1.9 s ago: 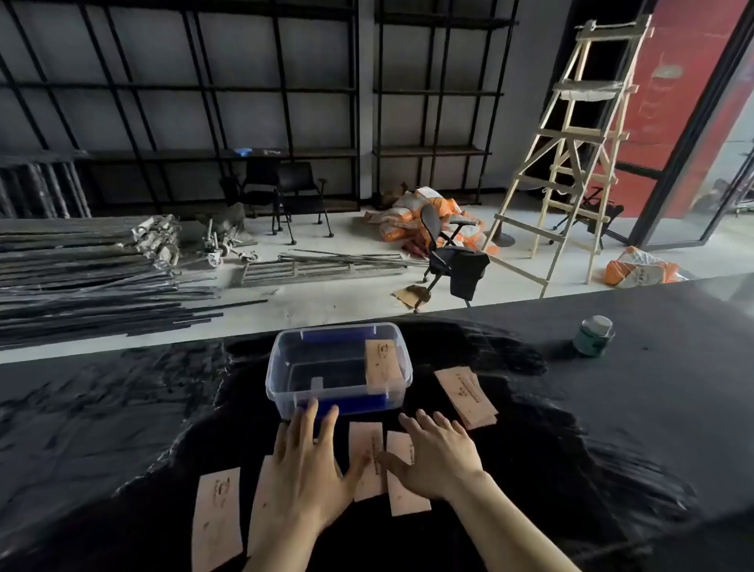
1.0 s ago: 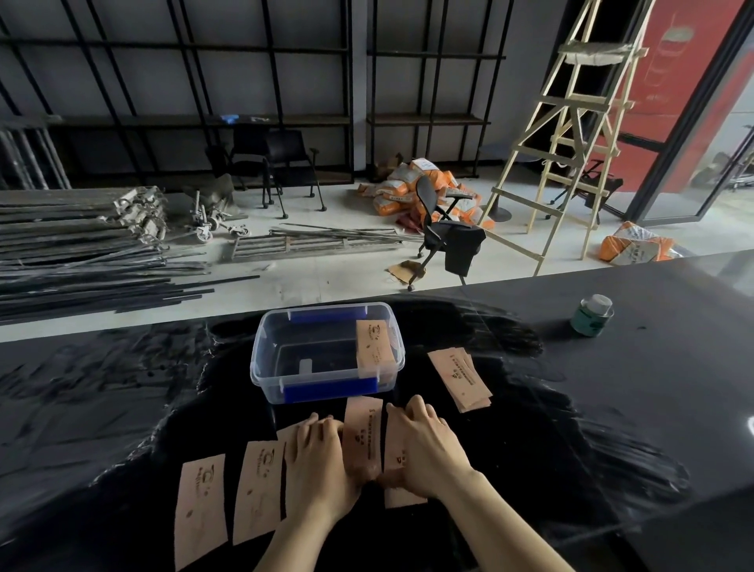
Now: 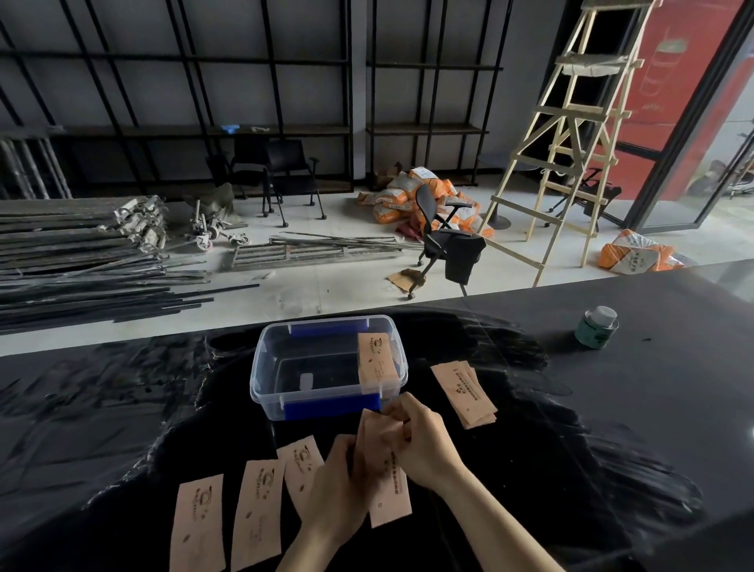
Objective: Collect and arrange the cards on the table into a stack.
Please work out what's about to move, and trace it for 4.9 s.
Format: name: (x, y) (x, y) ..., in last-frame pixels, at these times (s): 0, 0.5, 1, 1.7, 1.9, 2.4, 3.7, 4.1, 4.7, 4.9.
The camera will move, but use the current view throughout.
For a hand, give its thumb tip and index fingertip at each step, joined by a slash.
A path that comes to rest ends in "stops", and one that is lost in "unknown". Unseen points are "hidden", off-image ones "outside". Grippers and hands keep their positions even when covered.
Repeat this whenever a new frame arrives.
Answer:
brown printed card: (375, 448) (366, 455) (357, 458) (354, 452) (350, 453) (337, 460) (280, 475) (255, 485) (318, 456) (367, 449)
brown printed card: (303, 472) (303, 472) (281, 455) (326, 450) hidden hidden hidden hidden hidden hidden
brown printed card: (258, 513) (258, 513) (258, 513) (258, 513) (258, 513) (251, 487) hidden hidden hidden hidden
brown printed card: (197, 526) (197, 526) (197, 526) (197, 526) (197, 526) (197, 526) (192, 510) (204, 507) hidden hidden
left hand: (379, 453)/(370, 450) (362, 464)/(358, 451) (319, 467)/(270, 447) (325, 454)/(319, 445) (321, 453)/(321, 440) (278, 480)/(249, 443) (215, 500)/(168, 479) (200, 469)/(177, 461) (309, 448)/(300, 446) (373, 447)/(356, 443)
right hand: (391, 436)/(385, 413) (384, 452)/(376, 435) (371, 444)/(364, 428) (366, 445)/(364, 428) (361, 444)/(359, 427) (346, 441)/(347, 428) (291, 459)/(286, 448) (268, 467)/(262, 456) (329, 444)/(326, 435) (380, 439)/(372, 425)

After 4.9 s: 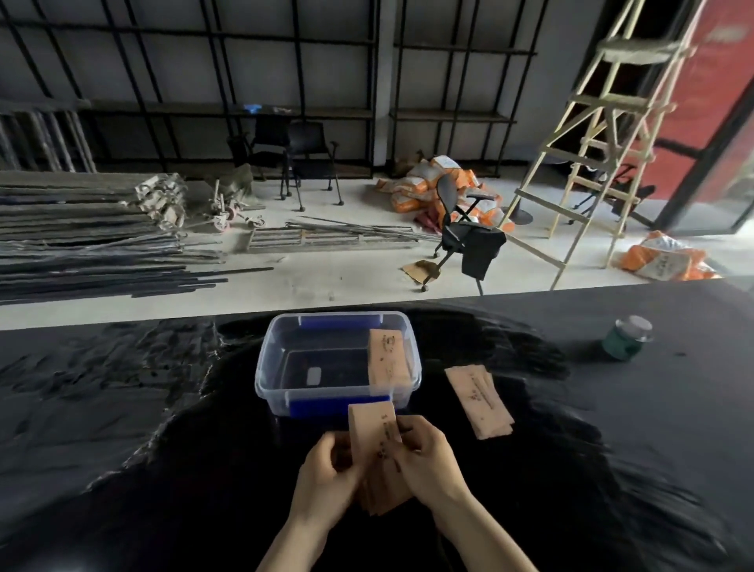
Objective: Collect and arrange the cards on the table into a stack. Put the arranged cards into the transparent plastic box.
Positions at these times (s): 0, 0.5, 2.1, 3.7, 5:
brown printed card: (377, 454) (474, 394) (378, 431) (381, 430) (344, 454)
small pile of brown cards: (479, 401) (482, 428) hidden hidden hidden
left hand: (384, 454)/(366, 447) (479, 399)/(457, 396) (366, 461)/(370, 418) (362, 481)/(368, 437) (296, 425)/(311, 416)
right hand: (392, 444)/(384, 429) (488, 391)/(488, 381) (392, 456)/(378, 416) (426, 406)/(388, 409) (375, 419)/(364, 435)

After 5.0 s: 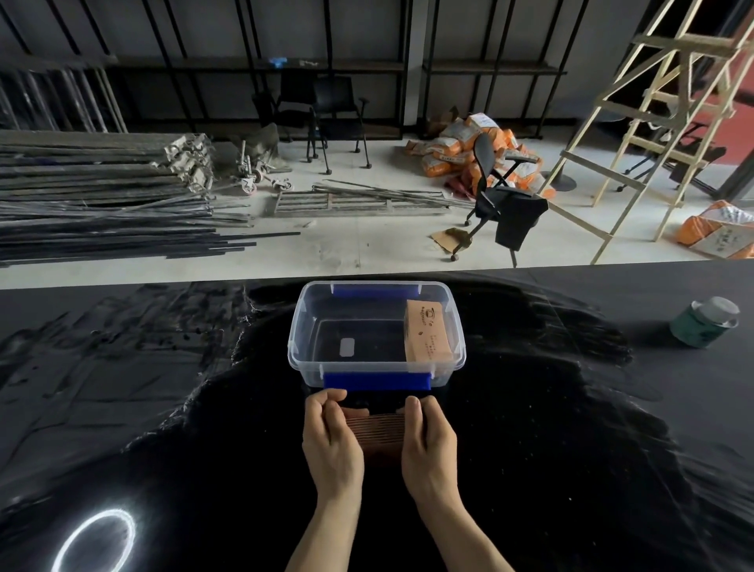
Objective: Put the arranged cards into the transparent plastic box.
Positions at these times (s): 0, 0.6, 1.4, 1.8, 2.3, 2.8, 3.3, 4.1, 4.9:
brown printed card: (378, 434) (374, 432) (379, 429) (373, 389) (367, 370) (356, 339) (396, 367) (404, 385) (405, 387)
left hand: (327, 401)/(342, 392) (325, 402)/(342, 398) (364, 448)/(385, 403) (384, 410)/(369, 383) (371, 372)/(359, 359) (362, 331)/(346, 328) (399, 363)/(369, 354) (407, 372)/(387, 376) (414, 381)/(394, 377)
right hand: (412, 399)/(400, 415) (412, 397)/(398, 416) (404, 391)/(396, 401) (386, 403)/(390, 369) (389, 364)/(394, 341) (395, 396)/(406, 338) (420, 461)/(427, 434) (479, 417)/(496, 379) (484, 415)/(498, 378)

